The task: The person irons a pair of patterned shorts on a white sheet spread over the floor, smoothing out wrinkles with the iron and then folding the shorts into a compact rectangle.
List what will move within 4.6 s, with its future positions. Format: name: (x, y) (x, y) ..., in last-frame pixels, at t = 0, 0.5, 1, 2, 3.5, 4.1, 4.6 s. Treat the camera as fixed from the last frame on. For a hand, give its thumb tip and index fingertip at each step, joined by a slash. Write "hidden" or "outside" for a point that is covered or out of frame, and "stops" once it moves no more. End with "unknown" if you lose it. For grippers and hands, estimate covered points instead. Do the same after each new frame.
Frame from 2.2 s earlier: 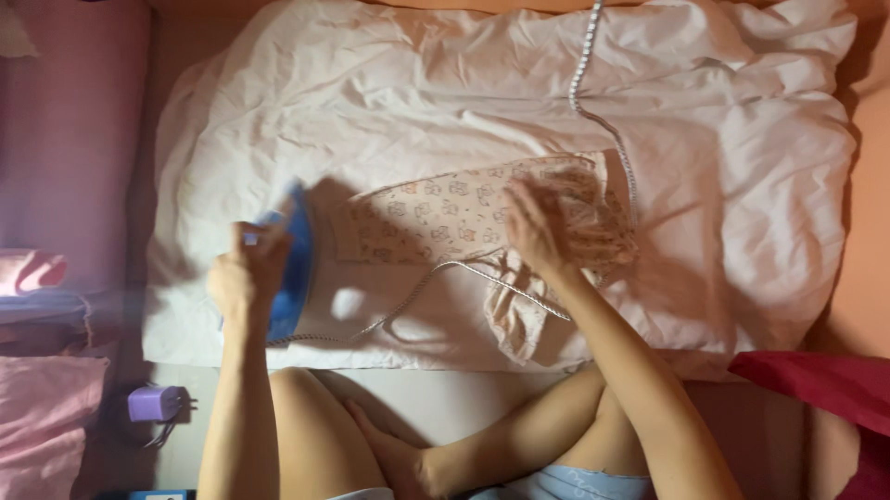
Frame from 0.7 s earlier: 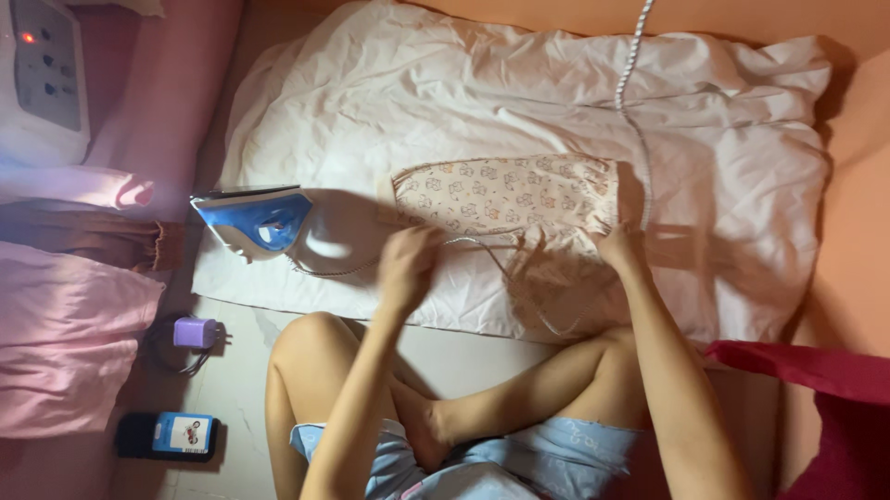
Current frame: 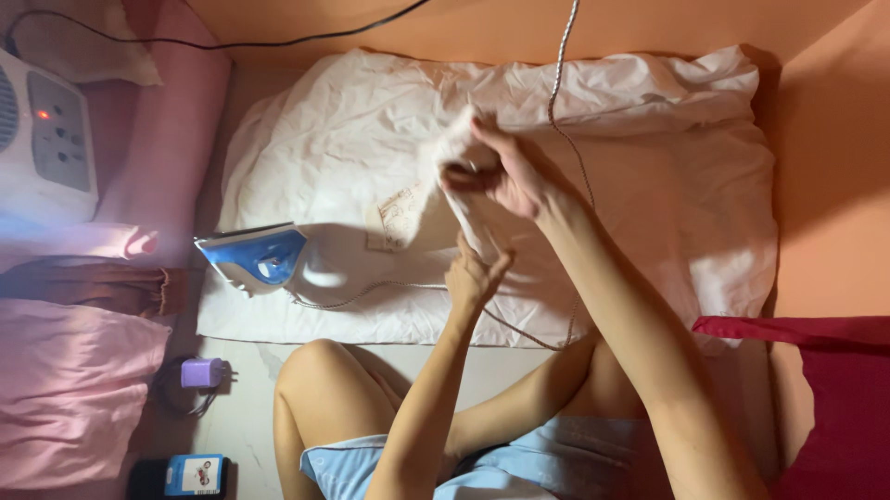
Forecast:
cream patterned shorts: (452, 187) (456, 90) (474, 185) (482, 217) (490, 218) (504, 221) (498, 218)
left hand: (510, 253)/(463, 232) (411, 193)/(413, 196) (400, 179)/(393, 181) (380, 212)/(374, 224) (419, 167)/(410, 160) (409, 167)/(391, 159) (385, 218)/(380, 219)
right hand: (473, 122)/(457, 132) (546, 86)/(525, 86) (559, 217)/(559, 229) (575, 214)/(584, 228) (568, 214)/(591, 223) (594, 195)/(598, 202) (582, 219)/(595, 228)

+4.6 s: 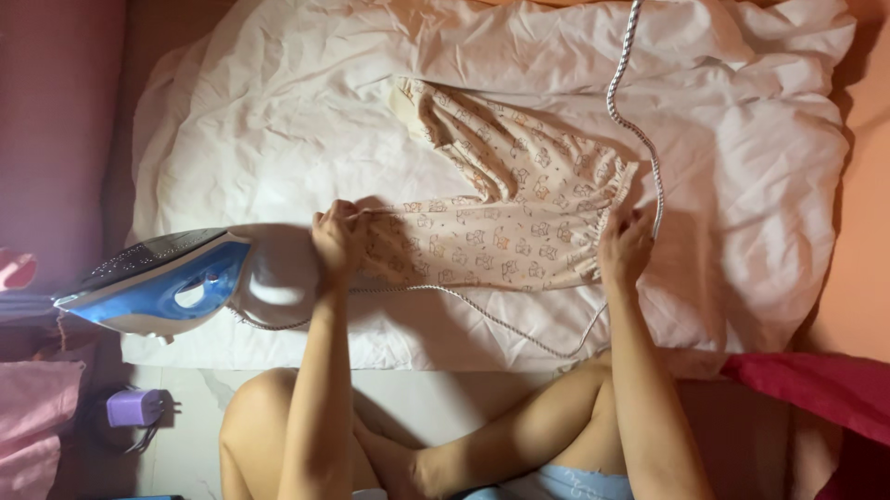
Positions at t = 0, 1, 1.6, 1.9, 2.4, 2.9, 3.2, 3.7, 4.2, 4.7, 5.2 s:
blue and white steam iron: (164, 283) (184, 247) (383, 245) (396, 253) (411, 246) (497, 251) (517, 256) (377, 263) (224, 259) (127, 259) (150, 286)
cream patterned shorts: (512, 206) (510, 200) (519, 202) (524, 214) (532, 211) (532, 208) (530, 206) (528, 215) (515, 208) stops
left hand: (364, 205)/(358, 205) (212, 278)/(174, 262) (427, 235)/(404, 205) (426, 266)/(395, 252) (454, 239)/(437, 208) (541, 255)/(533, 242) (576, 261)/(567, 239) (422, 253)/(405, 225) (204, 238)/(183, 251) (104, 282)/(114, 275) (151, 315)/(144, 300)
right hand: (617, 208)/(630, 217) (612, 244)/(628, 249) (613, 241)/(622, 249) (620, 244)/(636, 253) (617, 249)/(626, 255) (627, 252)/(628, 263) (627, 252)/(628, 264) (627, 252)/(632, 256) (571, 236)/(598, 219) (454, 237)/(483, 197) (518, 257)/(527, 239)

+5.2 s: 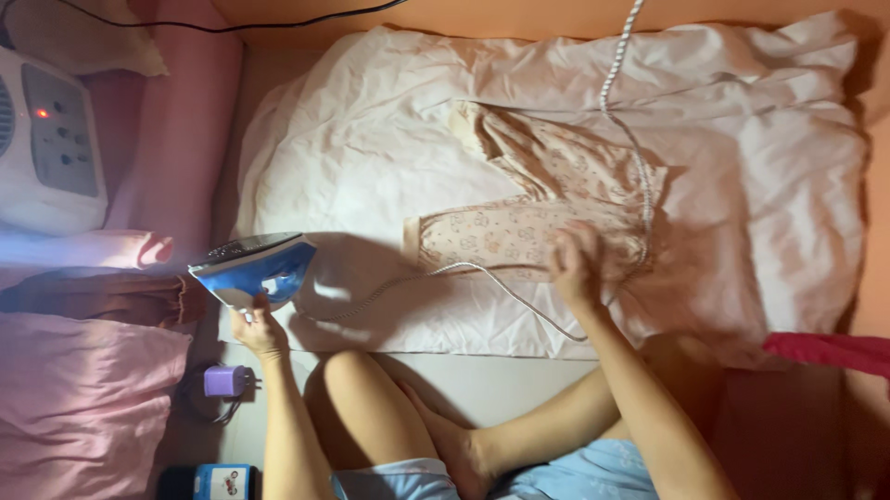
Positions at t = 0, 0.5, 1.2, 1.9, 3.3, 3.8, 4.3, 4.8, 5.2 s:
cream patterned shorts: (545, 200) (545, 200) (545, 200) (545, 200) (553, 236) (561, 234) (532, 271) (522, 270) (519, 260)
braided iron power cord: (563, 331) (563, 331) (501, 144) (389, 92) (407, 119) stops
left hand: (257, 294)/(248, 287) (333, 316)/(269, 310) (490, 294)/(491, 262) (363, 159)/(353, 152) (472, 181)/(469, 172) (479, 139)/(478, 135) (422, 287)/(431, 272) (420, 259)/(407, 258) (422, 245)/(406, 246)
right hand: (552, 248)/(559, 231) (630, 249)/(644, 247) (482, 155)/(484, 154) (479, 131)/(476, 135) (656, 220)/(673, 210) (670, 192)/(675, 186) (638, 299)/(633, 286) (647, 257)/(661, 262) (638, 241)/(653, 242)

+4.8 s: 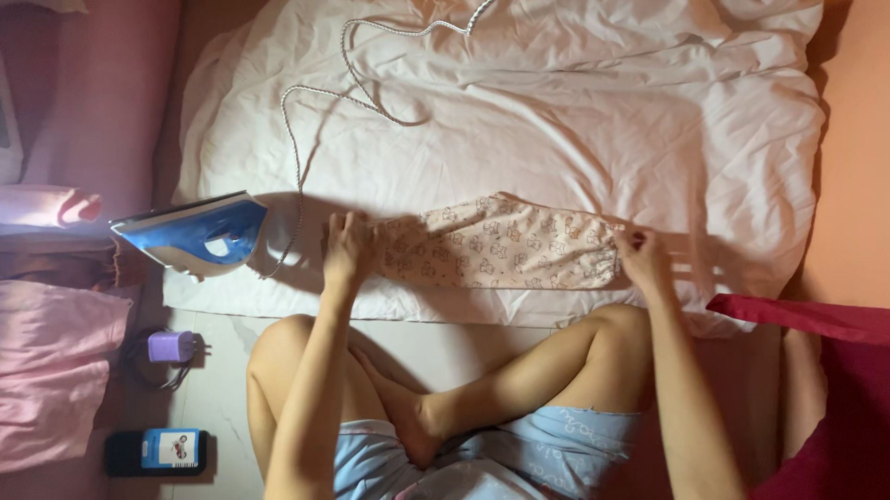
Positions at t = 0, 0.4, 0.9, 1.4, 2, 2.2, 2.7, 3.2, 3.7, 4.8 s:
cream patterned shorts: (487, 246) (484, 237) (475, 230) (478, 232) (476, 227) (469, 233) (471, 233) (471, 229) stops
left hand: (379, 233)/(365, 231) (379, 219)/(361, 220) (443, 194)/(432, 181) (467, 190)/(458, 179) (484, 210)/(484, 186) (508, 244)/(512, 214) (466, 188)/(467, 170) (446, 183)/(438, 161) (366, 224)/(349, 225) (357, 221)/(351, 215)
right hand: (616, 234)/(630, 240) (608, 218)/(624, 219) (572, 227)/(591, 229) (585, 208)/(604, 206) (576, 223)/(602, 232) (568, 236)/(586, 239) (568, 252)/(601, 244) (543, 236)/(560, 215) (453, 233)/(459, 199) (450, 243)/(451, 237)

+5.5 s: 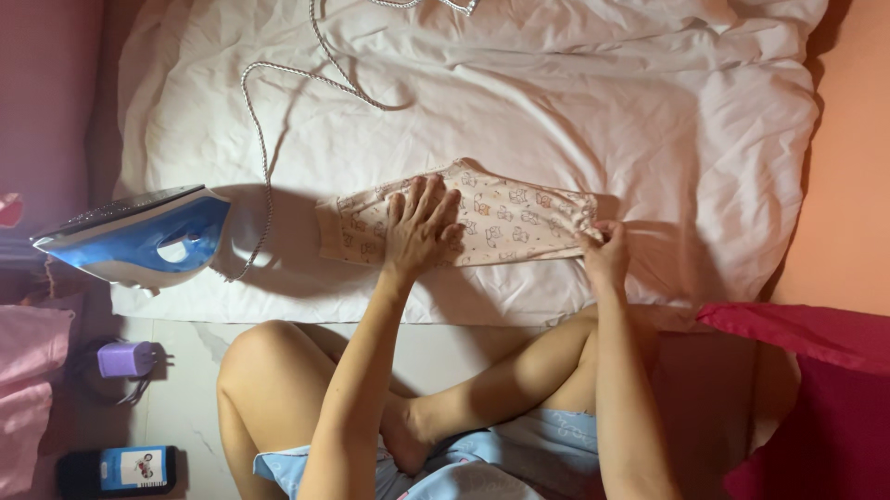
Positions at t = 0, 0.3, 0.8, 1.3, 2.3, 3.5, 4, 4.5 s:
cream patterned shorts: (462, 218) (462, 219) (459, 221) (460, 225) (494, 226) (506, 224) (506, 231) (468, 222)
left hand: (456, 225)/(453, 191) (446, 179)/(446, 164) (443, 178)/(456, 156) (448, 216)/(458, 199) (462, 217)/(450, 186) (478, 220)/(476, 183) (514, 239)/(512, 203) (456, 229)/(438, 211)
right hand: (578, 234)/(599, 228) (574, 205)/(596, 208) (573, 198)/(598, 202) (479, 209)/(474, 190) (476, 201)/(465, 192) (520, 214)/(533, 206) (574, 226)/(587, 231) (485, 232)/(480, 218)

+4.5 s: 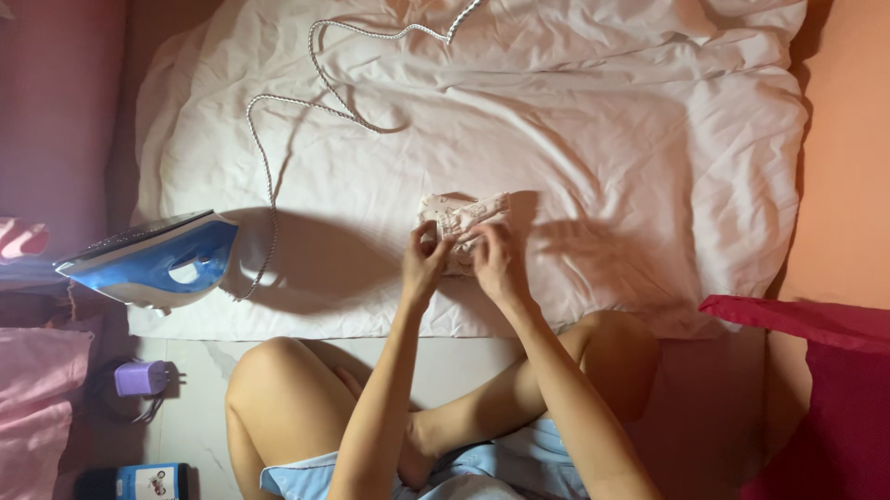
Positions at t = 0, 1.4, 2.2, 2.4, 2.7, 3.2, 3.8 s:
cream patterned shorts: (463, 232) (457, 215) (459, 207) (456, 205) (473, 208) (730, 149) (735, 126)
left hand: (451, 239)/(434, 223) (425, 240)/(410, 243) (452, 216)/(443, 189) (442, 214)/(408, 198) (467, 202)/(464, 197) (709, 149)/(699, 136) (720, 147)/(732, 104)
right hand: (480, 241)/(475, 228) (490, 251)/(494, 254) (465, 229)/(474, 193) (480, 214)/(508, 194) (490, 206)/(505, 193) (764, 151)/(778, 145) (741, 145)/(757, 121)

